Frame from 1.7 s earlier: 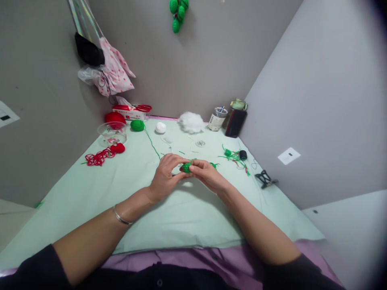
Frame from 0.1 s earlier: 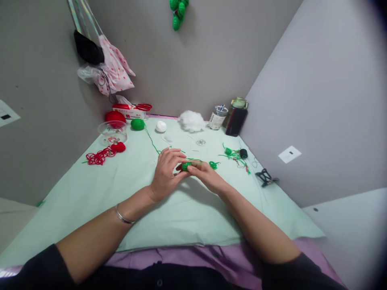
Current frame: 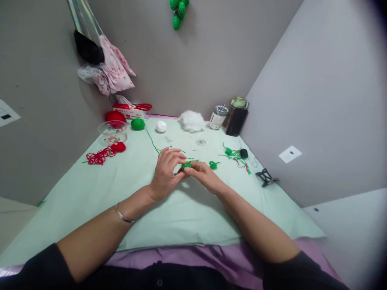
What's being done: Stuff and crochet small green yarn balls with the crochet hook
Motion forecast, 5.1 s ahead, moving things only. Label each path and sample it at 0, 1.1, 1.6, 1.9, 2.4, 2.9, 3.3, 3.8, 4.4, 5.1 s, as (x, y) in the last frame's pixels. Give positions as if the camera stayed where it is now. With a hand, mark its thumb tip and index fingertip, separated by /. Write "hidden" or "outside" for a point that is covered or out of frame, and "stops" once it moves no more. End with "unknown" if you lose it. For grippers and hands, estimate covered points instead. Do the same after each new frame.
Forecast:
small green crocheted ball: (186, 167) (196, 175) (193, 171) (193, 170) (189, 168) (191, 169) (190, 169) (191, 170) (188, 167) (188, 167)
left hand: (189, 168)/(187, 166) (199, 175)/(200, 175) (197, 173)/(197, 172) (196, 168)/(198, 172) (192, 163)/(196, 168) (191, 166)/(196, 168) (193, 164)/(193, 175) (196, 173)/(196, 168) (190, 161)/(195, 165) (193, 166)/(194, 165)
right hand: (184, 168)/(181, 174) (201, 149)/(197, 160) (206, 147)/(198, 154) (207, 146)/(199, 153) (206, 146)/(198, 155) stops

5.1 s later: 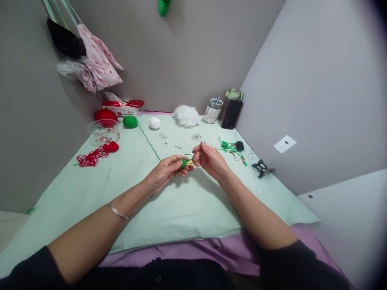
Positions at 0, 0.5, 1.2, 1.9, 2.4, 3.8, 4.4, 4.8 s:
small green crocheted ball: (183, 164) (186, 165) (187, 168) (185, 166) (186, 169) (203, 148) stops
small green crocheted ball: (224, 144) (224, 144) (224, 144) (224, 144) (224, 144) (224, 144) (190, 149) (179, 156)
left hand: (188, 162)/(189, 161) (190, 167)/(193, 162) (190, 167)/(194, 167) (190, 171)/(194, 168) (188, 168)/(192, 169) (190, 169)/(190, 171) (186, 159)/(183, 157) (180, 155)/(179, 154)
right hand: (200, 140)/(194, 152) (202, 139)/(195, 151) (202, 140)/(194, 152) (196, 147)/(188, 159) (199, 144)/(190, 155) (220, 133)/(221, 131) (191, 153)/(189, 140) (195, 144)/(193, 144)

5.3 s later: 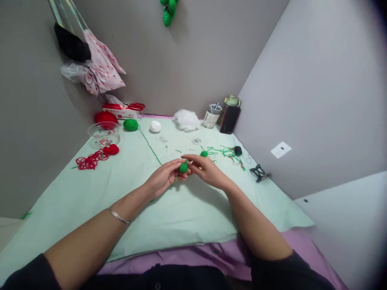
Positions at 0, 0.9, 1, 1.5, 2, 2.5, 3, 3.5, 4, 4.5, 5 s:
small green crocheted ball: (204, 153) (204, 153) (204, 153) (205, 147) (200, 142) (198, 142) stops
small green crocheted ball: (184, 168) (206, 141) (206, 144) hidden hidden hidden (208, 144) stops
green yarn strand: (154, 153) (167, 171) (168, 170) (167, 170) (166, 170) (162, 164) (145, 162) (140, 166) stops
left hand: (185, 163)/(189, 165) (172, 152)/(178, 157) (172, 152)/(177, 156) (172, 153)/(176, 155) (171, 152)/(175, 154) (162, 144)/(166, 146) (116, 122)/(121, 122) (114, 123)/(118, 122) (119, 125)/(124, 124) (120, 124)/(124, 124) (128, 128)/(131, 127)
right hand: (188, 164)/(181, 159) (215, 134)/(214, 139) (213, 136)/(213, 141) (206, 151)/(209, 148) (200, 143)/(199, 140) (190, 141)/(192, 138) (160, 186)/(155, 183) (174, 149)/(175, 146) (160, 146)/(162, 142) (185, 147)/(184, 148) (164, 183)/(161, 184)

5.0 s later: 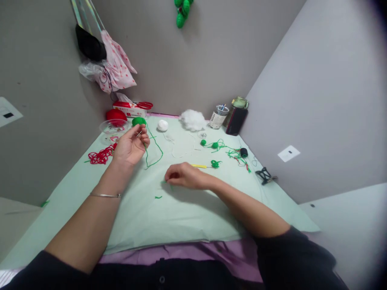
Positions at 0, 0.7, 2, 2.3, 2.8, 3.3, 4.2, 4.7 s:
yellow crochet hook: (199, 166) (199, 166) (203, 153) (214, 152) (205, 156) stops
green yarn strand: (150, 164) (156, 160) (183, 157) (189, 152) (184, 153) (189, 154) stops
left hand: (139, 126)/(143, 125) (155, 133)/(156, 131) (181, 145)/(183, 151) (189, 154)/(193, 154) (188, 157)/(191, 154) (188, 156)/(189, 157) (187, 157)/(186, 161) (187, 157)/(187, 161)
right hand: (171, 181)/(168, 181) (208, 161)/(202, 163) (191, 153)/(192, 159) (201, 153)/(202, 160) (189, 159)/(187, 158) (191, 156)/(192, 158) stops

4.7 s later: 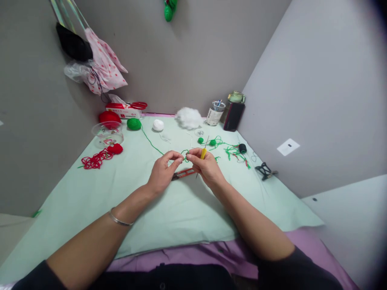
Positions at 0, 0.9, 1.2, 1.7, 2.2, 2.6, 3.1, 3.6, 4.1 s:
yellow crochet hook: (203, 155) (202, 154) (203, 155) (206, 151) (204, 152) (207, 155) (203, 155) (193, 165) (198, 155)
green yarn strand: (184, 154) (185, 154) (184, 159) (183, 157) (178, 153) (172, 151) (178, 153) (168, 148) (165, 147)
left hand: (183, 157)/(183, 161) (188, 162)/(186, 166) (186, 159)/(185, 163) (185, 157)/(183, 161) (180, 152)/(178, 156) (175, 147)/(172, 151) (179, 151)/(177, 155) (170, 146)/(167, 149) (168, 140)/(164, 144)
right hand: (186, 155)/(190, 155) (185, 156)/(189, 156) (195, 144)/(191, 153) (209, 140)/(195, 150) (188, 155)/(188, 153) (191, 158)/(190, 155) (187, 158)/(186, 156) (195, 151)/(186, 164) (193, 169)/(193, 166)

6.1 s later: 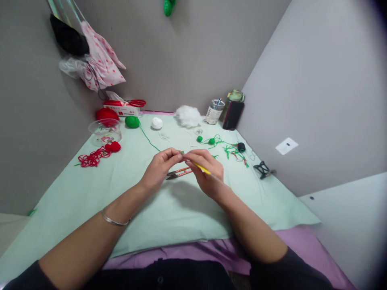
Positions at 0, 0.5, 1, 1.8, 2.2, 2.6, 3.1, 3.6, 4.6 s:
yellow crochet hook: (203, 169) (211, 145) (215, 146) (229, 175) (239, 205) (231, 188) (214, 222) (226, 186) (206, 218)
green yarn strand: (182, 153) (185, 156) (191, 157) (202, 184) (203, 233) (195, 183) (191, 180) (191, 181) (187, 178)
left hand: (185, 154)/(184, 159) (185, 154)/(186, 159) (189, 156)/(187, 163) (169, 156)/(176, 150) (173, 179)/(196, 228) (192, 186)/(199, 173) (195, 184)/(195, 169) (195, 186)/(197, 170) (192, 183)/(192, 169)
right hand: (189, 161)/(181, 157) (203, 143)/(197, 149) (199, 150)/(197, 149) (214, 176)/(212, 178) (224, 220)/(223, 222) (210, 183)/(206, 182) (198, 192)/(193, 185) (202, 181)/(197, 178) (194, 191)/(188, 184)

